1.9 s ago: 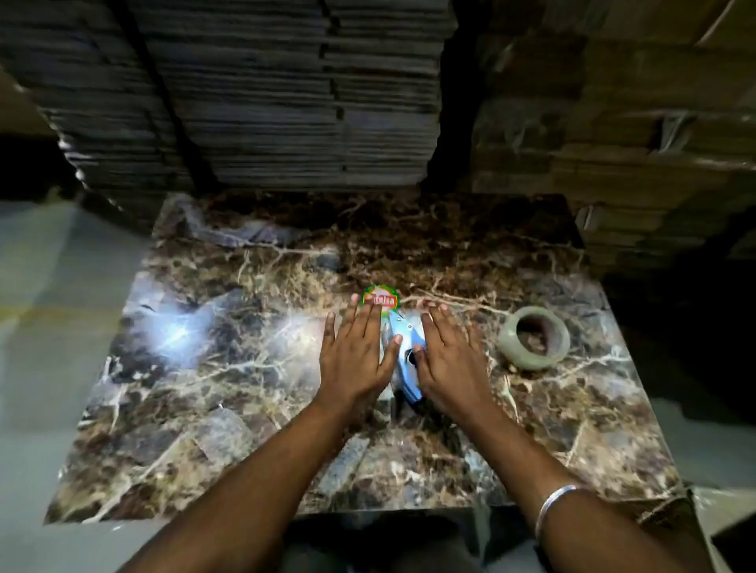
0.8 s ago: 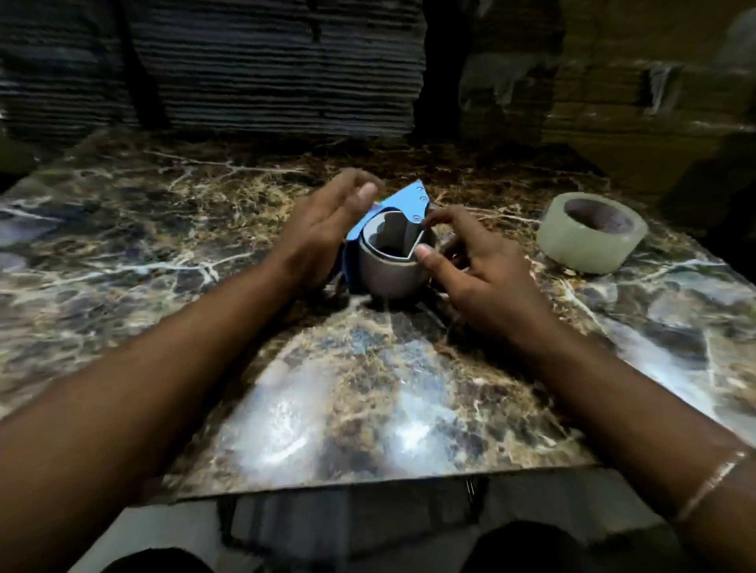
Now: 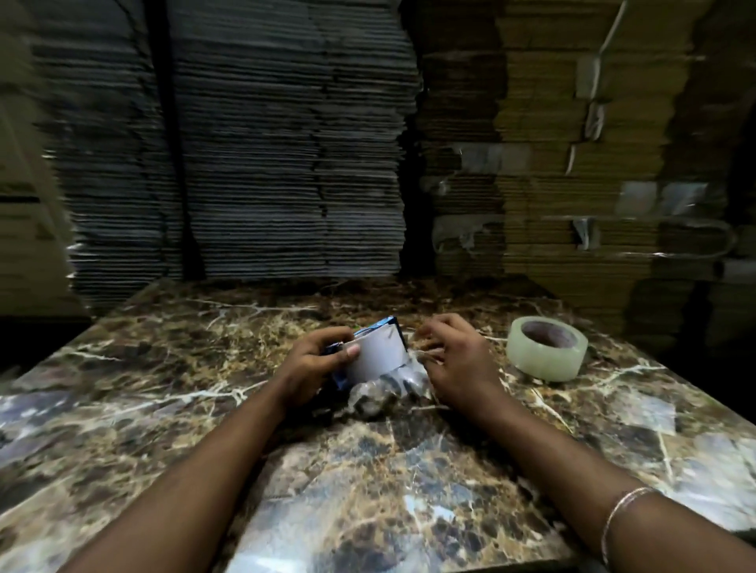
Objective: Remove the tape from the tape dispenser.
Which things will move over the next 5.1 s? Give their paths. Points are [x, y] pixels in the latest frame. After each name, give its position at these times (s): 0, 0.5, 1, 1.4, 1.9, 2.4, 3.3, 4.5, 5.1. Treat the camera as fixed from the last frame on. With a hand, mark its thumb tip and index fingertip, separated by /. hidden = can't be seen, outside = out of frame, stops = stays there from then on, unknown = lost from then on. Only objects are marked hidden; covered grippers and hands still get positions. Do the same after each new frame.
blue tape dispenser: [364, 354] [356, 356] [355, 362] [355, 366] [342, 357] [360, 360] [370, 358] [376, 371] [374, 367]
empty white tape core: [377, 352] [355, 331] [353, 336] [351, 340] [347, 338] [361, 325] [381, 322] [373, 325] [398, 325]
left hand: [365, 347]/[357, 355] [330, 324]/[351, 319] [331, 326]/[337, 335] [346, 341]/[346, 329] [348, 381]/[345, 309] [347, 387]/[347, 328] [358, 391]/[354, 331] [350, 317]/[362, 314] [355, 320]/[379, 321]
right hand: [426, 356]/[416, 337] [369, 314]/[358, 316] [361, 342]/[368, 316] [358, 348]/[364, 306] [362, 357]/[368, 328] [370, 318]/[391, 311] [404, 315]/[409, 324] [403, 291]/[376, 295] [394, 336]/[395, 305]

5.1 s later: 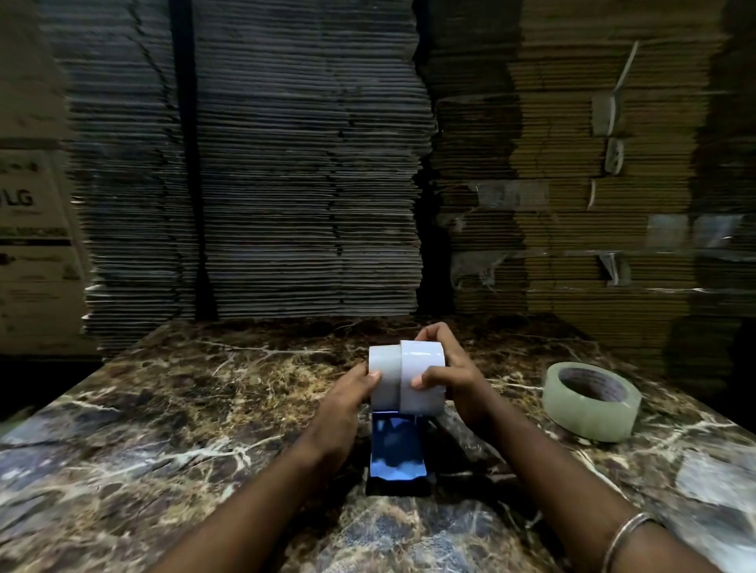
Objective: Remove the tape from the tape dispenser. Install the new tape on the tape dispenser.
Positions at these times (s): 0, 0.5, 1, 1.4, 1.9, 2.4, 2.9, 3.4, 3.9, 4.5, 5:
blue tape dispenser: [395, 425] [392, 421] [394, 424] [394, 426] [390, 427] [380, 415] stops
empty white tape core: [422, 377] [449, 379] [435, 370] [437, 380] [454, 381] stops
left hand: [372, 369]/[399, 370] [381, 364]/[391, 375] [388, 355]/[373, 354] [389, 356]/[375, 356] [386, 397]/[368, 368] [384, 455]/[357, 368] [361, 459]/[368, 389] [361, 454]/[369, 386] [335, 400]/[344, 340] [481, 350]/[468, 299] [516, 380]/[508, 346]
right hand: [416, 389]/[416, 351] [433, 377]/[445, 349] [419, 382]/[445, 345] [419, 364]/[448, 342] [381, 397]/[384, 349] [392, 388]/[382, 340] [399, 422]/[383, 355] [405, 429]/[395, 358] [406, 381]/[399, 325] [481, 306]/[485, 288] [533, 331]/[542, 331]

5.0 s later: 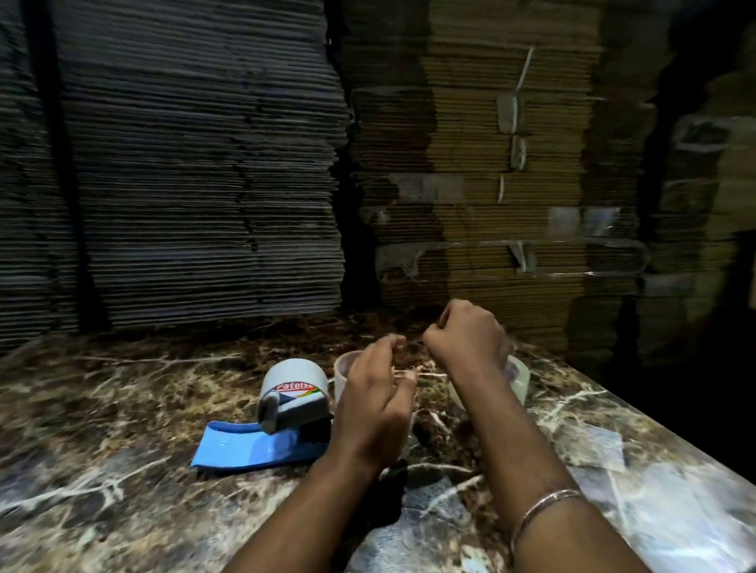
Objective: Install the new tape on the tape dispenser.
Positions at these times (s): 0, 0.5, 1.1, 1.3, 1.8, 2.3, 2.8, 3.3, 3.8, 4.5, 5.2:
full roll of clear tape: [510, 380] [476, 387] [435, 367] [418, 367] [429, 381] [435, 385] [436, 383] [435, 389] [436, 407] [436, 429] [433, 430]
left hand: [412, 371]/[408, 338] [420, 377]/[416, 360] [406, 370]/[414, 360] [406, 366]/[415, 357] [417, 368]/[428, 373] [425, 373]/[434, 376] [430, 377]/[432, 384] [432, 369]/[424, 384] [452, 392]/[418, 323] [451, 400]/[443, 338] [443, 407]/[441, 338]
right hand: [436, 321]/[446, 320] [444, 369]/[469, 358] [418, 354]/[431, 351] [412, 357]/[425, 360] [446, 308]/[436, 340] [438, 326]/[438, 343] [432, 336]/[433, 338] [430, 328]/[431, 330] [438, 324]/[434, 321] [439, 323]/[435, 321] [450, 307]/[439, 337]

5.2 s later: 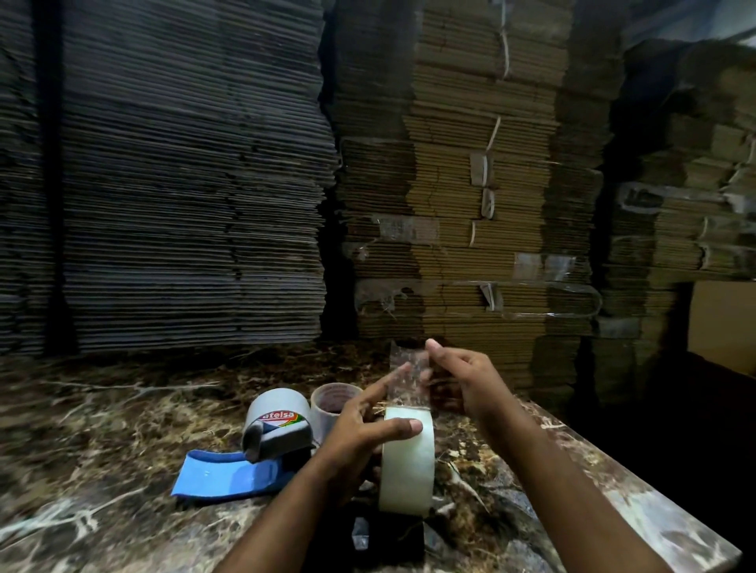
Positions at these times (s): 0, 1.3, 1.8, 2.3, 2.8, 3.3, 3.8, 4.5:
blue tape dispenser: [255, 452] [255, 452] [277, 462] [277, 462] [261, 457] [242, 458] [223, 492] [236, 456]
full roll of clear tape: [408, 461] [406, 458] [407, 458] [405, 458] [335, 447] [291, 437] [243, 441] [250, 433]
left hand: [420, 437]/[419, 372] [391, 385]/[376, 357] [310, 395]/[298, 400] [303, 399]/[308, 401] [256, 383]/[276, 400] [235, 387]/[268, 400] [220, 392]/[267, 404] [219, 393]/[241, 417]
right hand: [428, 344]/[417, 372] [401, 452]/[399, 408] [406, 461]/[398, 406] [402, 457]/[400, 403] [320, 449]/[336, 395] [254, 446]/[301, 370] [192, 475]/[248, 383] [183, 447]/[258, 372]

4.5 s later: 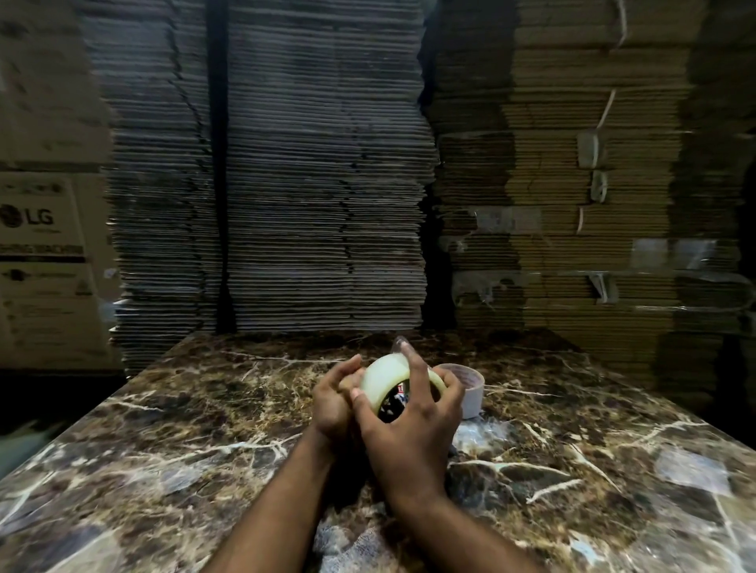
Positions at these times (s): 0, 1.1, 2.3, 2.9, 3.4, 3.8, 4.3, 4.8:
blue tape dispenser: [390, 408] [391, 440] [390, 438] [385, 441] [378, 436] [383, 438] stops
full roll of clear tape: [397, 392] [394, 394] [388, 398] [380, 398] stops
left hand: [366, 360]/[391, 378] [375, 358]/[377, 365] [359, 363]/[372, 364] [360, 360]/[377, 372] [355, 353]/[364, 363] [351, 370]/[361, 365] [353, 377]/[361, 364] [352, 376]/[363, 366]
right hand: [351, 396]/[401, 342] [427, 357]/[412, 347] [427, 332]/[430, 350] [408, 370]/[408, 370] [407, 385]/[407, 384] [411, 397]/[407, 395] [411, 397]/[409, 399] [410, 400]/[411, 405]

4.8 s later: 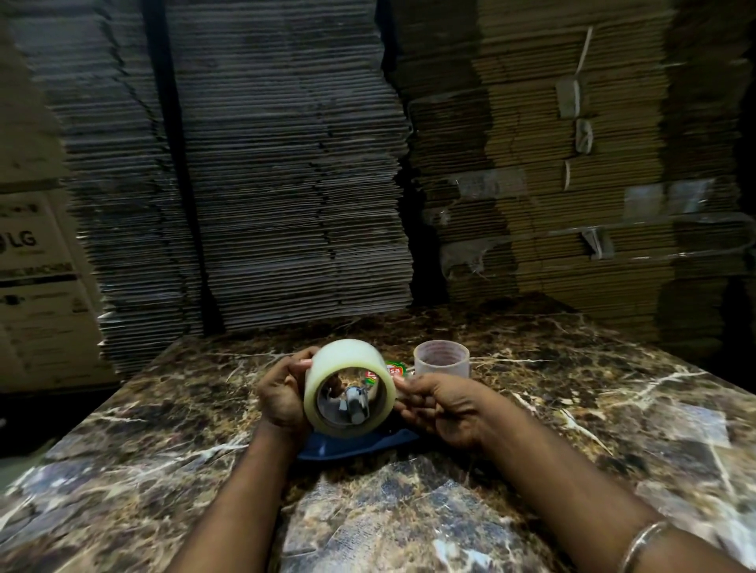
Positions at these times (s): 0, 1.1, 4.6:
blue tape dispenser: [354, 434] [367, 431] [348, 416]
full roll of clear tape: [350, 389] [359, 387] [328, 376]
left hand: [313, 370]/[330, 356] [334, 346]/[358, 354] [288, 356]/[296, 350]
right hand: [390, 385]/[390, 390] [422, 389]/[426, 391] [452, 391]/[451, 393]

